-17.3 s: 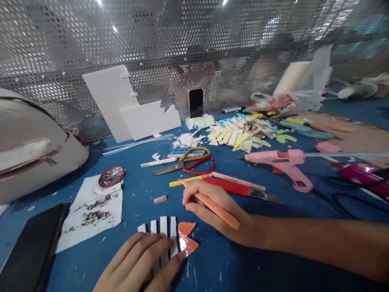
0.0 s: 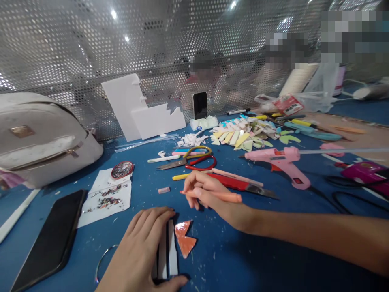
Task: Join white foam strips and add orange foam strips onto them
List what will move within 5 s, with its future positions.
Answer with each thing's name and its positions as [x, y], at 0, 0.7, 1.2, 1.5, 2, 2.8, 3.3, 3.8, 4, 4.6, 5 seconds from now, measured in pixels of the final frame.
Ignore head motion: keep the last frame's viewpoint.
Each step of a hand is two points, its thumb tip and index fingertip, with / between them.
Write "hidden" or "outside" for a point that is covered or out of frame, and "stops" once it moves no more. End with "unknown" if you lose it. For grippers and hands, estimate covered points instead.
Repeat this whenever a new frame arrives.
orange marker pen: [213, 195] [217, 247] [220, 252] [216, 240] [215, 237] [213, 239] [214, 255] [215, 248] [215, 255] [214, 255] [213, 244]
orange foam fish tail: [184, 238] [182, 239] [183, 237] [181, 236] [184, 242] stops
left hand: [185, 275]/[175, 215] [176, 266]/[176, 218] [174, 260]/[176, 220] [172, 254]/[177, 218] [173, 259]/[178, 220] [179, 277]/[178, 226] [176, 274]/[177, 223] [176, 274]/[176, 225] [177, 270]/[177, 226] stops
right hand: [190, 188]/[188, 193] [190, 246]/[198, 246] [190, 250]/[196, 251] [188, 240]/[191, 240] [196, 233]/[193, 238] [194, 233]/[198, 237] [193, 258]/[198, 260] [197, 243]/[204, 249] [195, 258]/[208, 260] [194, 254]/[205, 257] [195, 237]/[203, 242]

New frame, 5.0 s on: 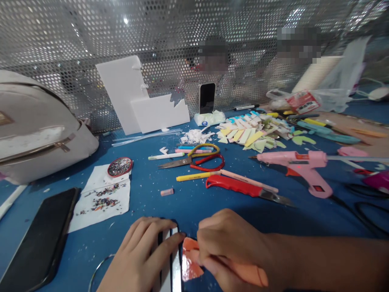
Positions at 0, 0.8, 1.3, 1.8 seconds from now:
orange marker pen: [230, 267] [233, 279] [233, 288] [231, 284]
right hand: [207, 255]/[217, 263] [207, 274]/[220, 283] outside [209, 285]/[226, 291]

